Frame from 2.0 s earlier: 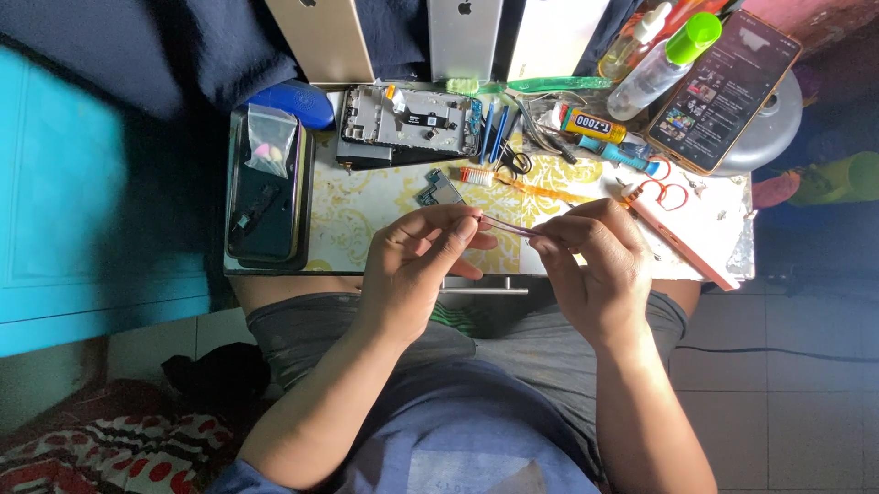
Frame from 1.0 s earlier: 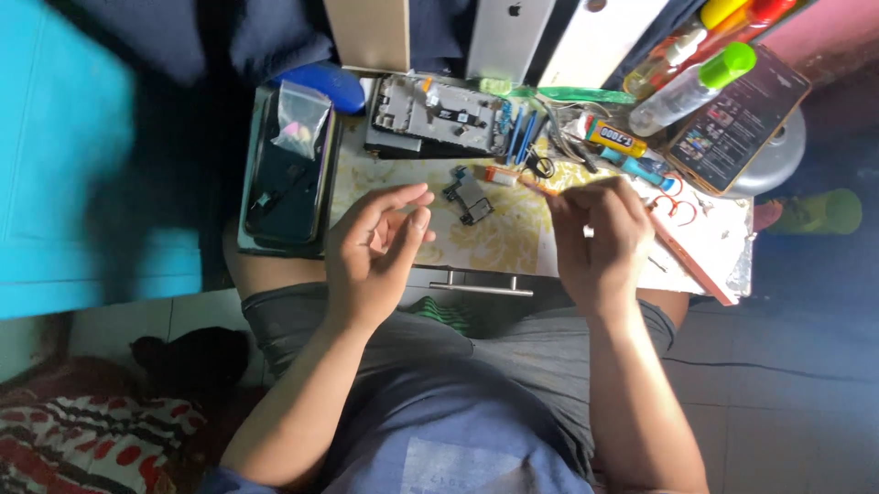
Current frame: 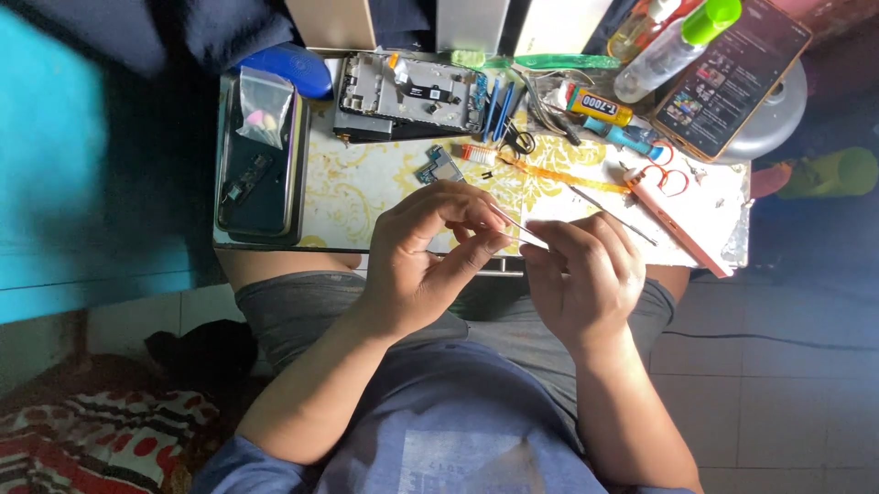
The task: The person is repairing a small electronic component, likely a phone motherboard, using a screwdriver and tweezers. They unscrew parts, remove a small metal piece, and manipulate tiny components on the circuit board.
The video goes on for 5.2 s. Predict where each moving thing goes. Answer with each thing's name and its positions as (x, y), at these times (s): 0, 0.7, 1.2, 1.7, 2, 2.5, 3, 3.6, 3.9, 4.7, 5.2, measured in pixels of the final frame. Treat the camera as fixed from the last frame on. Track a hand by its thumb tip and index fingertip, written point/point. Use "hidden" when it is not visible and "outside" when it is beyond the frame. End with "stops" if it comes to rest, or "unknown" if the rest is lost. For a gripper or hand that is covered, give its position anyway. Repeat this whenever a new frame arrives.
pink tweezers: (533, 242) (541, 272) (523, 283) (519, 284) (514, 284) (516, 275) (531, 276) (555, 246) (556, 243) (553, 238) (577, 249)
left hand: (504, 239)/(499, 232) (506, 253)/(517, 207) (514, 278)/(513, 269) (520, 280)/(521, 273) (509, 279)/(512, 276) (500, 273)/(516, 268) (489, 271)/(507, 268) (514, 301)/(512, 244) (534, 319)/(519, 239) (528, 292)/(520, 230) (507, 274)/(515, 243)
right hand: (527, 240)/(534, 219) (539, 275)/(533, 246) (518, 287)/(514, 259) (507, 288)/(516, 266) (501, 300)/(514, 271) (522, 283)/(517, 266) (523, 285)/(531, 255) (554, 243)/(565, 236) (551, 242)/(564, 234) (551, 239)/(562, 228) (572, 253)/(581, 261)

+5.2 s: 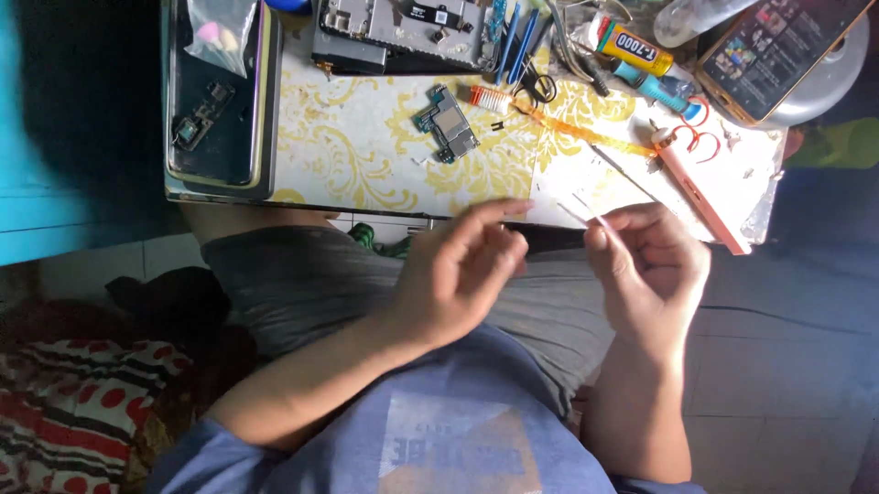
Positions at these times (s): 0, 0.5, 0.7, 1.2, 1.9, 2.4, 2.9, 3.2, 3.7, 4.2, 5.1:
pink tweezers: (599, 224) (576, 245) (588, 241) (600, 242) (609, 232) (576, 262) (570, 281) (574, 287) (574, 289) (571, 263) (463, 261)
left hand: (521, 251)/(532, 216) (546, 293)/(539, 289) (554, 292)/(542, 277) (570, 289)/(546, 276) (557, 281)/(549, 247) (564, 253)/(587, 236) (562, 273)/(579, 269) (567, 278)/(592, 273) (566, 285)/(574, 281) (565, 260)/(569, 247) (461, 244)/(476, 244)
right hand: (595, 229)/(601, 237) (569, 242)/(581, 245) (588, 241)/(596, 240) (593, 244)/(604, 237) (605, 234)/(608, 240) (578, 271)/(573, 270) (579, 289)/(564, 298) (581, 295)/(574, 293) (573, 302)/(570, 302) (568, 270)/(566, 252) (619, 182)/(627, 180)

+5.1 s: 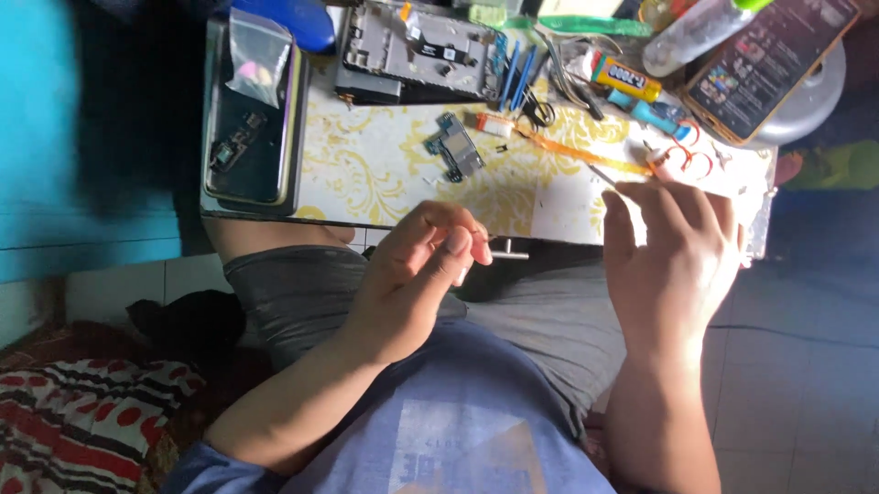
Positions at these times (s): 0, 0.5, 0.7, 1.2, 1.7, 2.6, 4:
pink tweezers: (464, 258) (504, 243) (507, 242) (496, 244) (487, 247) (538, 219) (535, 222)
thin metal blade tool: (607, 180) (607, 180) (607, 180) (607, 180) (625, 204) (587, 270) (548, 232)
left hand: (463, 242)/(477, 244) (496, 252)/(510, 242) (504, 249)/(509, 246) (514, 257)/(518, 247) (515, 244)/(512, 238) (542, 225)/(541, 225) (544, 222)/(524, 234)
right hand: (612, 191)/(619, 189) (542, 257)/(535, 248) (538, 254)/(530, 253) (576, 241)/(560, 253) (644, 217)/(640, 199) (575, 270)/(586, 262) (567, 254)/(554, 235)

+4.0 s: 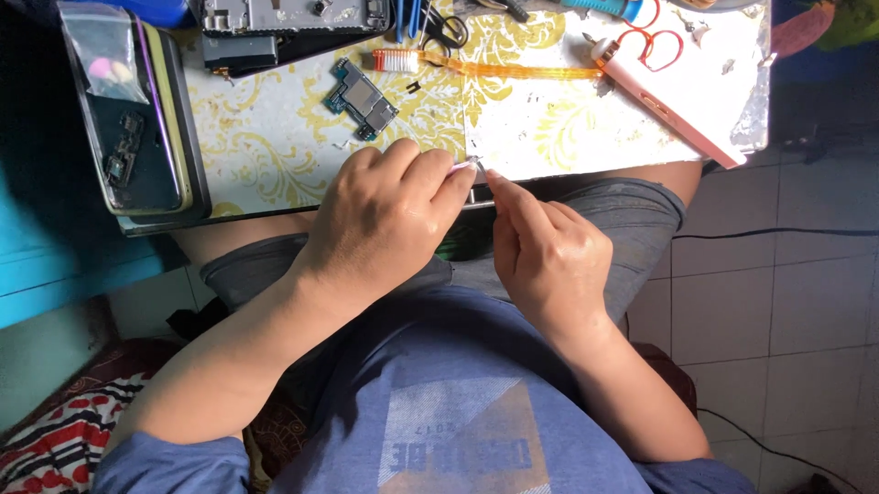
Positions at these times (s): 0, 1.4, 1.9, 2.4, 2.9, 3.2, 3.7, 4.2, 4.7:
pink tweezers: (459, 167) (468, 166) (480, 175) (482, 162) (484, 161) (489, 161) (498, 158) (497, 160) (448, 179)
thin metal blade tool: (488, 174) (539, 192) (536, 206) (512, 165) (502, 167) (505, 182) (506, 187) (502, 186) (573, 158)
left hand: (468, 165)/(450, 184) (453, 175)/(472, 166) (476, 189)/(490, 174) (482, 167)/(474, 183) (487, 167)/(477, 181) (492, 162)/(473, 185) (500, 162)/(476, 185) (462, 173)/(463, 189) (476, 178)/(483, 133)
right hand: (513, 196)/(492, 178) (557, 209)/(543, 189) (552, 219)/(545, 204) (534, 200)/(515, 174) (528, 206)/(503, 175) (515, 207)/(516, 199) (514, 209)/(520, 228) (508, 203)/(523, 232) (594, 168)/(578, 178)

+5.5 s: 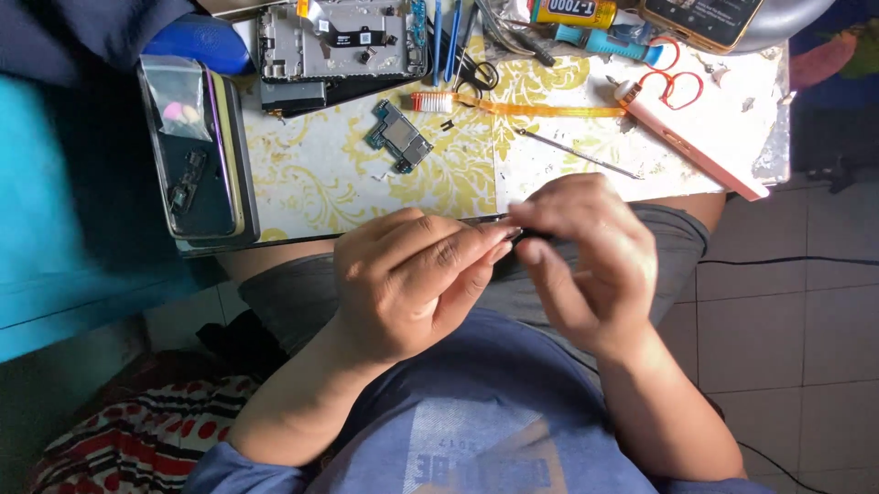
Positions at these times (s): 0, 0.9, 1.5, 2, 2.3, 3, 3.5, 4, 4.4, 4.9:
pink tweezers: (500, 239) (496, 258) (506, 262) (459, 241) (413, 205) (434, 215) (476, 211) (472, 229) (503, 232) (490, 251)
left hand: (498, 244)/(505, 226) (494, 269)/(491, 254) (500, 277)/(497, 264) (468, 247)/(471, 219) (408, 205)/(402, 197) (367, 188)/(398, 196) (389, 203)/(399, 142) (427, 212)/(438, 196) (456, 215)/(468, 203) (449, 242)/(452, 238)
right hand: (527, 246)/(519, 215) (519, 262)/(510, 251) (524, 263)/(519, 267) (497, 237)/(504, 198) (432, 245)/(430, 225) (456, 231)/(461, 217) (476, 224)/(480, 206) (489, 239)/(487, 215) (526, 246)/(528, 235) (519, 257)/(519, 256)

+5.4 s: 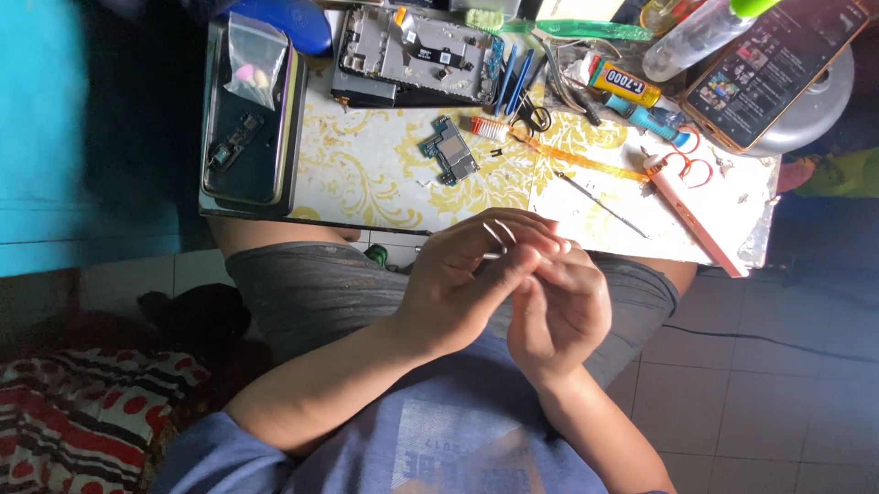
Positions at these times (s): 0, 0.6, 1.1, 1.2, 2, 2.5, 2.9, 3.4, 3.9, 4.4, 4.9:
pink tweezers: (519, 254) (513, 275) (507, 282) (511, 277) (505, 239) (499, 230) (493, 222) (494, 227) (496, 236) (495, 238) (497, 229)
thin metal blade tool: (602, 204) (602, 204) (602, 204) (602, 204) (591, 195) (567, 214) (542, 229) (531, 245) (531, 254) (531, 253) (527, 245)
left hand: (528, 256)/(545, 254) (517, 294)/(502, 292) (515, 296)/(494, 296) (517, 294)/(496, 295) (506, 252)/(500, 254) (483, 233)/(486, 221) (483, 229)/(497, 214) (486, 237)/(503, 219) (486, 243)/(503, 226) (489, 246)/(506, 233) (486, 237)/(501, 223)
right hand: (530, 278)/(545, 269) (541, 283)/(542, 282) (529, 288)/(533, 288) (532, 284)/(533, 286) (600, 199)/(609, 203) (581, 225)/(573, 217) (543, 233)/(542, 226) (535, 248)/(537, 241) (535, 257)/(536, 252) (547, 260)/(518, 259) (539, 254)/(527, 250)

